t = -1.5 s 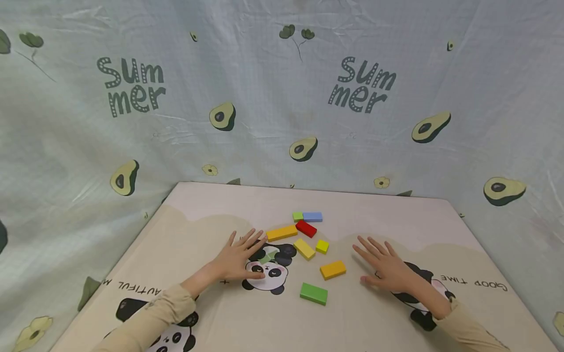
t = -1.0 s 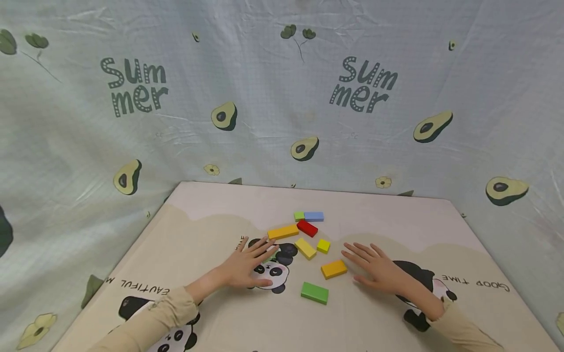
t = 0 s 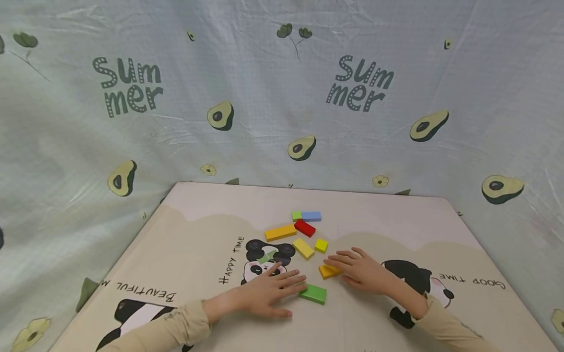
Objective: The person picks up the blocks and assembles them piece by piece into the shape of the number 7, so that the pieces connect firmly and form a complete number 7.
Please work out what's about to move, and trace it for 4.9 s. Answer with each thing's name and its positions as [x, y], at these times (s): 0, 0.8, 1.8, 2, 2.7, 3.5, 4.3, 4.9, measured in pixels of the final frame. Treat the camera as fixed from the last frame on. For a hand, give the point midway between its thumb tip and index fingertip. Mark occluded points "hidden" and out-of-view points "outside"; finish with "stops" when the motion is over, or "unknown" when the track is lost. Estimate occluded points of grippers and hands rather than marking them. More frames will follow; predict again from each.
short orange block: [330, 270] [333, 270] [348, 284] stops
right hand: [329, 270] [328, 280] [342, 287] [342, 290] [341, 290] [345, 288] stops

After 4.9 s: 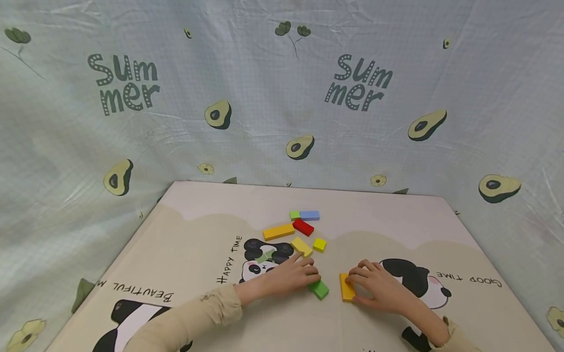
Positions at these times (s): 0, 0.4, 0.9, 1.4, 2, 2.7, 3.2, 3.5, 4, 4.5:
green rectangular block: [317, 287] [321, 279] [326, 269] [333, 262] [342, 262] stops
left hand: [311, 281] [316, 273] [323, 262] [331, 257] [340, 259] [342, 268] [341, 267] [341, 266] [334, 263] [312, 253]

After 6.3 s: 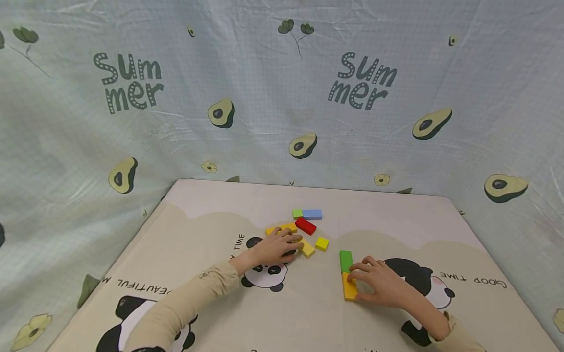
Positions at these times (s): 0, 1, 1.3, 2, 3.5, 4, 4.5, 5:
pale yellow rectangular block: [305, 247] [317, 265] [326, 267] [330, 256] [338, 240] [343, 240] stops
left hand: [296, 253] [313, 270] [321, 272] [325, 261] [335, 246] [340, 250] stops

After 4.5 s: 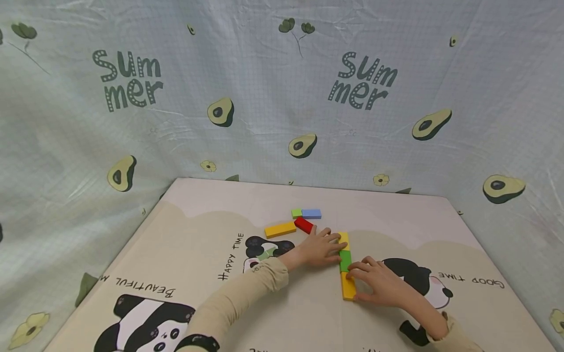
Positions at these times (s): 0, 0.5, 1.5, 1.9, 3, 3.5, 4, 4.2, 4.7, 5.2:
left hand: [341, 251] [340, 252] [338, 253] [334, 253] [301, 233] [282, 228] [278, 230] [277, 230] [275, 227] [279, 222]
right hand: [346, 289] [344, 280] [342, 268] stops

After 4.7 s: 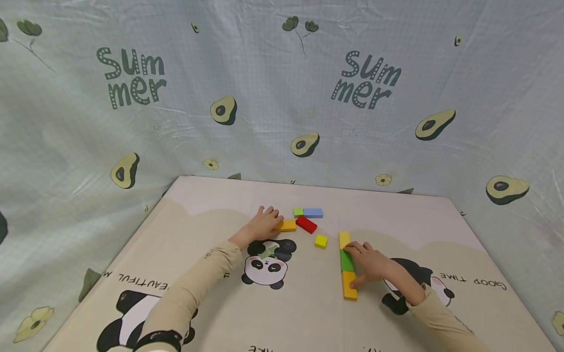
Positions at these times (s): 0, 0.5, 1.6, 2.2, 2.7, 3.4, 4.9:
long orange block: [283, 226] [285, 223] [329, 224] [330, 228] [334, 232] [334, 230] [337, 217]
left hand: [277, 226] [280, 221] [325, 217] [327, 221] [331, 224] [327, 234] [334, 229]

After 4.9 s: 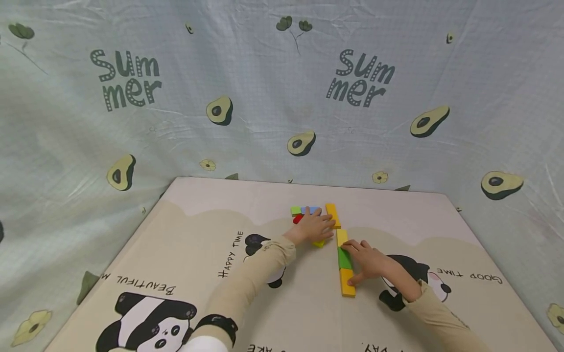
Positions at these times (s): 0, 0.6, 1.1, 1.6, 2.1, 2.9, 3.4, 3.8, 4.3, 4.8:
left hand: [331, 228] [335, 231] [338, 231] [338, 232] [339, 232] [333, 231] [320, 222] [312, 219] [313, 228] [315, 241]

